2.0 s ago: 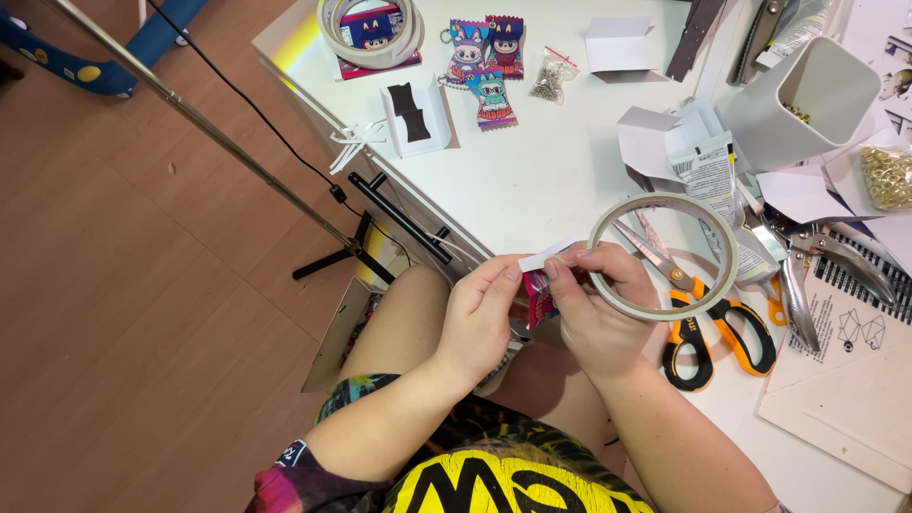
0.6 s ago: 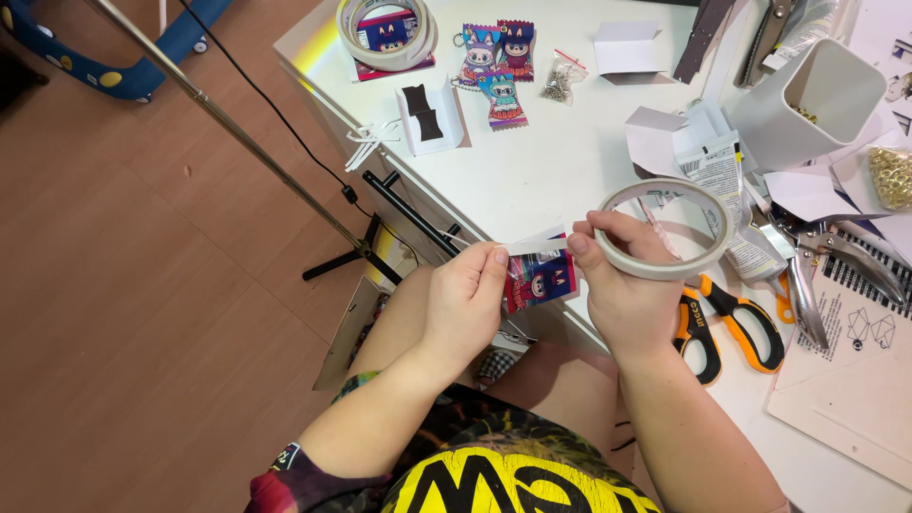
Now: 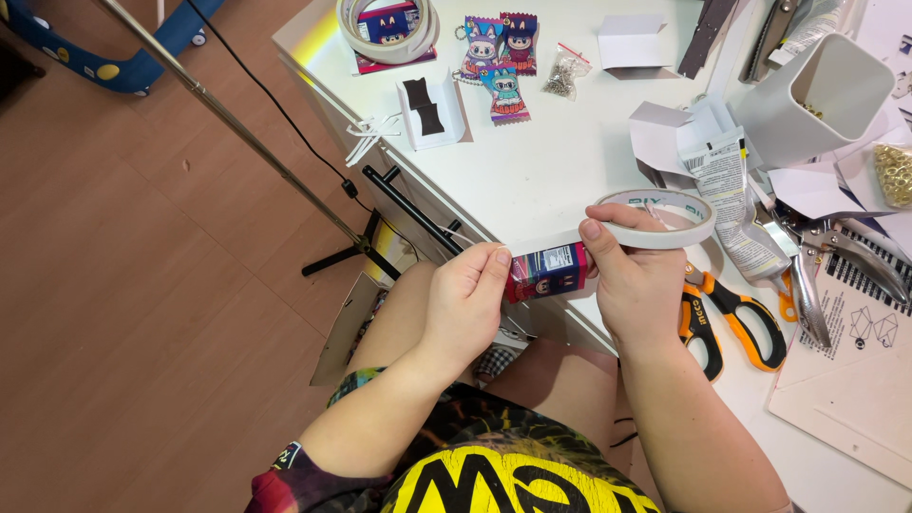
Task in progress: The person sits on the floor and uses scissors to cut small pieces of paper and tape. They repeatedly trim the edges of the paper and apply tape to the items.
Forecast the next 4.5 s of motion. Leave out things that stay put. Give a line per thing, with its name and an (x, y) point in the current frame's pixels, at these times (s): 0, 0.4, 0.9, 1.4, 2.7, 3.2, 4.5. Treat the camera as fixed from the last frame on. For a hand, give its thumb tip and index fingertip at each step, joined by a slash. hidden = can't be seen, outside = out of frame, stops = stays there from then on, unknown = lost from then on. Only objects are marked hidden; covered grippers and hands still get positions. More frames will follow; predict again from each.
white double-sided tape roll: (653, 218) (655, 216) (665, 205) (630, 213) (565, 213) (550, 218) (550, 218)
orange and black scissors: (708, 302) (708, 302) (708, 302) (708, 302) (708, 302) (690, 288) (519, 362)
pink printed folded paper wrapper: (546, 269) (549, 269) (550, 275) (546, 295) (461, 249) (474, 256) (452, 241)
left hand: (499, 248)/(520, 261) (501, 249)/(522, 265) (499, 251)/(526, 261) (552, 264)/(524, 190) (457, 273)/(459, 271) (458, 269)/(470, 260) (441, 259)/(449, 237)
right hand: (593, 212)/(598, 203) (595, 213)/(599, 203) (585, 221)/(599, 213) (554, 242)/(572, 230) (528, 248)/(556, 258) (699, 350)/(717, 301) (547, 409)/(526, 367)

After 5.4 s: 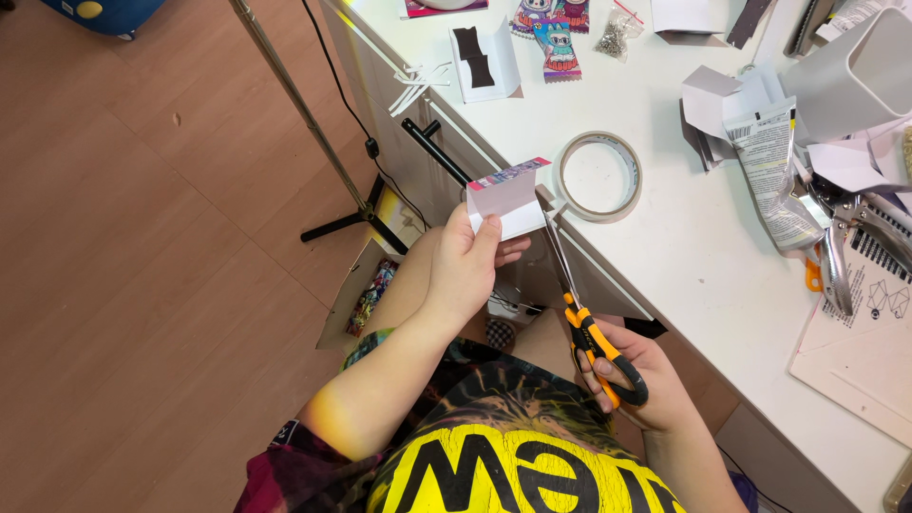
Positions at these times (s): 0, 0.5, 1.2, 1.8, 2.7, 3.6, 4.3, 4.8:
orange and black scissors: (576, 313) (575, 313) (570, 313) (564, 323) (555, 333) (587, 314) stops
pink printed folded paper wrapper: (506, 201) (506, 201) (496, 188) (570, 181) (630, 163) (574, 228) (576, 237) (574, 236)
left hand: (493, 218)/(501, 199) (495, 220)/(501, 197) (485, 205)/(494, 199) (573, 197)/(573, 181) (620, 190)/(626, 175) (579, 237)/(568, 249) (581, 245)/(565, 260) (578, 243)/(562, 262)
right hand: (594, 364)/(574, 322) (592, 364)/(574, 321) (593, 370)/(560, 327) (558, 377)/(556, 324) (546, 374)/(546, 334) (572, 370)/(562, 281) (571, 373)/(555, 308) (567, 367)/(555, 308)

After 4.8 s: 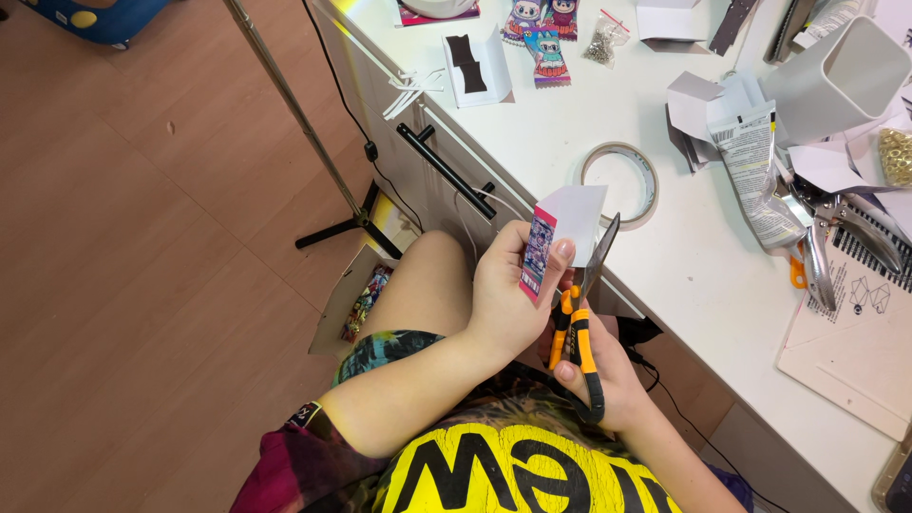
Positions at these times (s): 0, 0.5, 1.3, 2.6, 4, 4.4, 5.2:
orange and black scissors: (576, 305) (574, 304) (576, 305) (575, 304) (600, 304) (608, 308) (622, 293)
pink printed folded paper wrapper: (563, 235) (561, 235) (564, 235) (563, 235) (586, 259) (592, 274) (600, 276)
left hand: (567, 242)/(552, 260) (564, 242)/(551, 261) (566, 244)/(552, 262) (566, 244)/(557, 252) (592, 268)/(570, 284) (599, 283)/(578, 297) (602, 281)/(583, 294)
right hand: (559, 364)/(546, 307) (547, 353)/(545, 321) (543, 352)/(552, 305) (542, 351)/(563, 297) (576, 346)/(578, 313) (571, 346)/(581, 299) (578, 337)/(583, 305)

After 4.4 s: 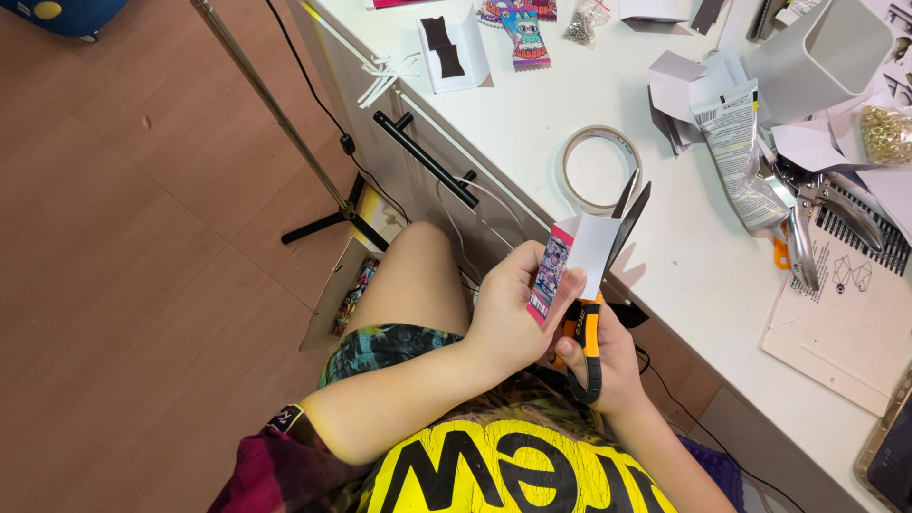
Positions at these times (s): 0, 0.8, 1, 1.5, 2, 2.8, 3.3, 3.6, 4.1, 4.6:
orange and black scissors: (593, 296) (606, 281) (603, 256) (457, 297) (483, 331) (469, 254) (469, 253) (472, 252) (465, 284) (459, 293)
pink printed folded paper wrapper: (574, 262) (583, 265) (572, 249) (645, 130) (690, 80) stops
thin white trimmed tape strip: hidden hidden hidden hidden hidden (414, 254) (421, 246) (432, 238) (370, 53) hidden
left hand: (582, 271)/(561, 287) (585, 269)/(566, 283) (569, 257)/(559, 259) (627, 105)/(616, 125) (660, 82)/(645, 64) (407, 216)/(380, 216) (394, 247)/(387, 253) (403, 223)/(402, 228) (390, 51)/(379, 55) (393, 62)/(297, 36)
right hand: (557, 336)/(566, 288) (563, 326)/(568, 294) (564, 295)/(569, 266) (462, 333)/(445, 269) (488, 328)/(467, 303) (487, 296)/(488, 223) (506, 295)/(490, 225) (508, 293)/(491, 224) (500, 323)/(479, 261) (503, 328)/(478, 266)

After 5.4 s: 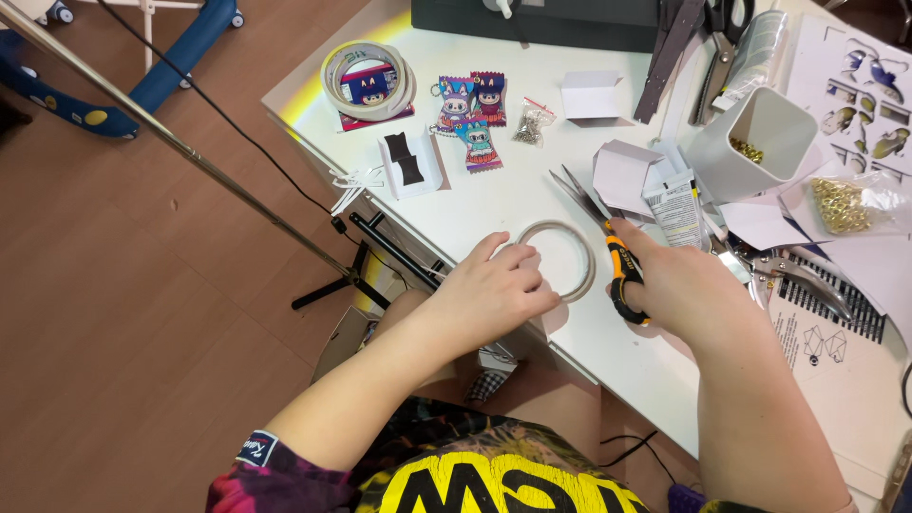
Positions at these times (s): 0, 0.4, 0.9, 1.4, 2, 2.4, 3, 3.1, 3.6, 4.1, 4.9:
white double-sided tape roll: (553, 261) (552, 242) (646, 277) (704, 221) (737, 245) (779, 246) (752, 303) (750, 306) (751, 305) (753, 315) (752, 323)
dark blue printed folded paper wrapper: (590, 95) (590, 95) (590, 95) (590, 95) (590, 95) (628, 39) (584, 295) (584, 302) (587, 312) (585, 313) (583, 304)
left hand: (530, 291)/(537, 298) (520, 270)/(513, 242) (548, 274)/(541, 268) (568, 252)/(561, 248) (573, 147)/(566, 100) (607, 70)/(596, 74) (555, 300)/(553, 285) (563, 309)/(562, 295) (561, 311)/(564, 299) (555, 318)/(566, 299) (547, 304)/(553, 297)
right hand: (650, 290)/(619, 225) (596, 305)/(607, 260) (573, 304)/(607, 234) (660, 215)/(632, 213) (641, 204)/(698, 194) (680, 195)/(754, 183) (623, 275)/(702, 255) (617, 276)/(695, 259) (616, 282)/(697, 263) (615, 288)/(700, 271) (614, 282)/(692, 277)

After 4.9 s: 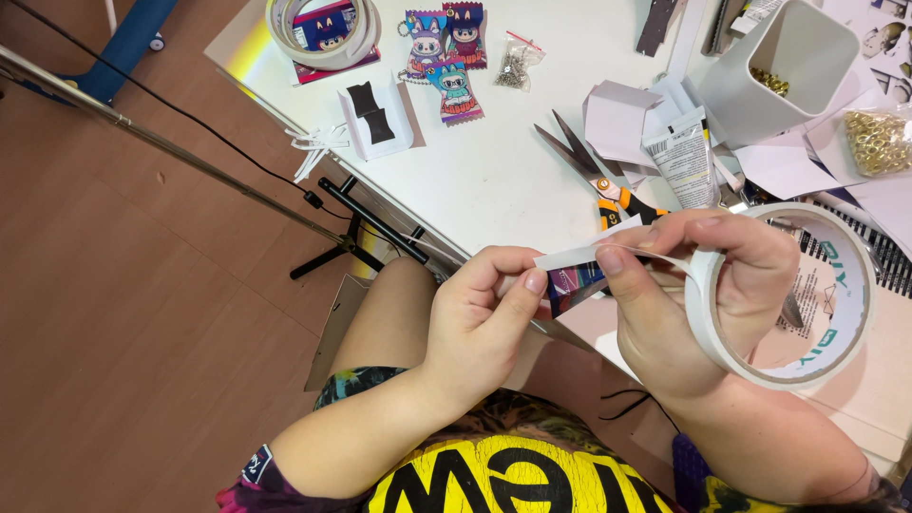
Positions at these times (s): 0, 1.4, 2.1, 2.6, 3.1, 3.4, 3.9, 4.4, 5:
white double-sided tape roll: (781, 295) (769, 294) (763, 308) (785, 274) (787, 233) (758, 220) (751, 221) (722, 237) (648, 269)
dark blue printed folded paper wrapper: (579, 275) (583, 274) (572, 279) (567, 270) (565, 264) (562, 260) (566, 262) (544, 275) (526, 340)
left hand: (537, 277)/(544, 268) (546, 293)/(554, 270) (538, 275)/(539, 278) (530, 268)/(526, 282) (514, 263)/(509, 279) (509, 263)/(504, 278) (510, 263)/(505, 279) (505, 259)/(491, 230) (502, 333)/(503, 335)
right hand: (614, 250)/(709, 242) (613, 240)/(701, 241) (603, 248)/(690, 254) (610, 248)/(663, 231) (614, 217)/(671, 187) (611, 215)/(650, 185) (610, 214)/(648, 190) (571, 242)/(610, 212) (522, 287)/(552, 253)

